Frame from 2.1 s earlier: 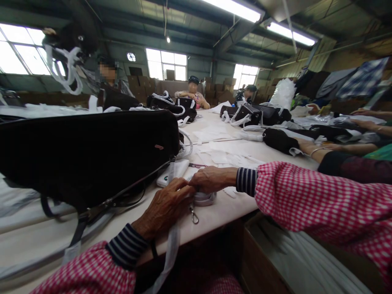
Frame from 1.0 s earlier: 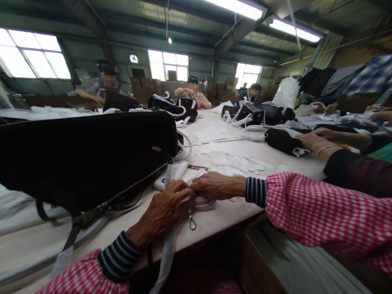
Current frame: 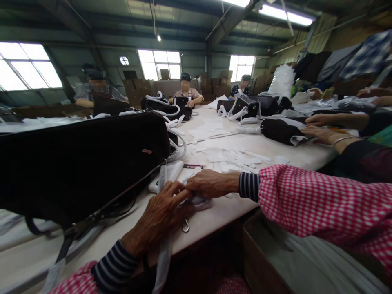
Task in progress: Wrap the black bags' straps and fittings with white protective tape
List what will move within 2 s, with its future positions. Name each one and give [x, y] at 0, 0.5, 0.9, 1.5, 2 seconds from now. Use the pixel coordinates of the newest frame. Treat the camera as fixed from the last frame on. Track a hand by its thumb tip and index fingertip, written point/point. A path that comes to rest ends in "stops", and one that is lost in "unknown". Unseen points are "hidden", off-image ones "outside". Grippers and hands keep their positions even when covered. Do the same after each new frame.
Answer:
left hand: [192, 204]/[192, 198] [192, 207]/[193, 203] [192, 205]/[192, 197] [192, 206]/[198, 196] [189, 214]/[195, 195]
right hand: [196, 192]/[194, 195] [194, 191]/[195, 195] [195, 192]/[194, 197] [200, 189]/[192, 182] [203, 212]/[195, 191]

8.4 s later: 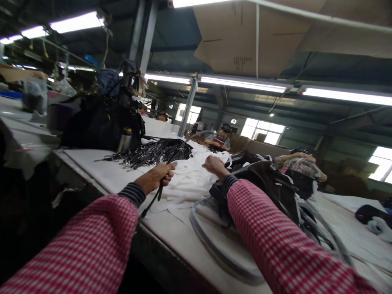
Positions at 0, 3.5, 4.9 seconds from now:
black strap with metal clasp: [160, 188] [164, 233] [156, 269]
right hand: [205, 159]/[207, 157] [161, 277]/[160, 265] [152, 292]/[159, 274]

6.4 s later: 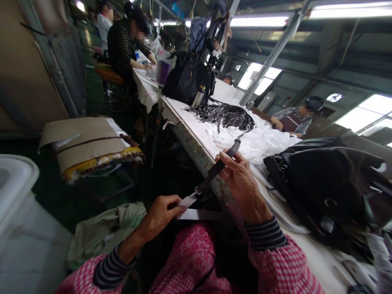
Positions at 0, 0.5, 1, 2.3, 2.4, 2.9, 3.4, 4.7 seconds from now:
black strap with metal clasp: [219, 166] [225, 168] [235, 161] [247, 176] [248, 192] [259, 219] [277, 216] [272, 190]
white protective tape sleeve: [187, 205] [193, 204] [199, 198] [206, 230] [208, 256] [209, 245] [207, 245] [199, 222]
left hand: [185, 208]/[184, 212] [193, 207]/[190, 212] [203, 195]/[202, 198] [205, 193]/[212, 185] [202, 224]/[209, 187] [214, 269]/[205, 272] [214, 255]/[209, 262] [214, 239]/[203, 234]
right hand: [219, 154]/[222, 156] [224, 156]/[227, 157] [239, 151]/[237, 153] [234, 186]/[232, 190] [233, 198]/[231, 202] [243, 227]/[243, 228] [252, 226]/[254, 225] [254, 202]/[258, 205]

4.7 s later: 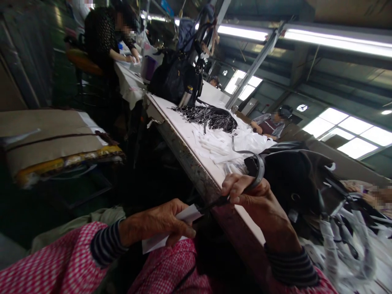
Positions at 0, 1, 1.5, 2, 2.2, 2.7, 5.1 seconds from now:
black strap with metal clasp: [248, 187] [230, 181] [225, 186] [229, 181] [230, 181] [225, 179] [329, 112]
white protective tape sleeve: [181, 222] [188, 213] [192, 208] [183, 212] [186, 213] [195, 202] [236, 152]
right hand: [232, 199]/[236, 202] [208, 193]/[208, 191] [209, 199]/[205, 193] [228, 179]/[221, 186] [228, 186]/[219, 194] [209, 187]/[205, 197] outside

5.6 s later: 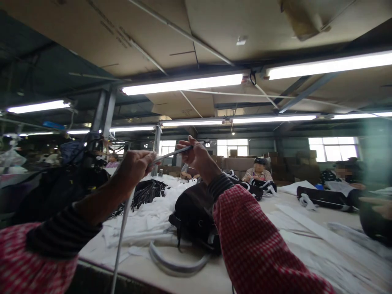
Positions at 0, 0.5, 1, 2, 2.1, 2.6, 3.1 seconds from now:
black strap with metal clasp: [168, 155] [166, 155] [168, 158] [149, 208] [144, 211] [162, 222] [168, 223]
white protective tape sleeve: [119, 235] [153, 211] [156, 208] [144, 250] [139, 256] [156, 263] [167, 263]
right hand: [184, 133]/[178, 140] [170, 123]/[161, 137] [175, 131]/[163, 140] [145, 199]/[148, 206] [147, 204]/[146, 208] [166, 214]/[162, 217] [167, 228]/[164, 239]

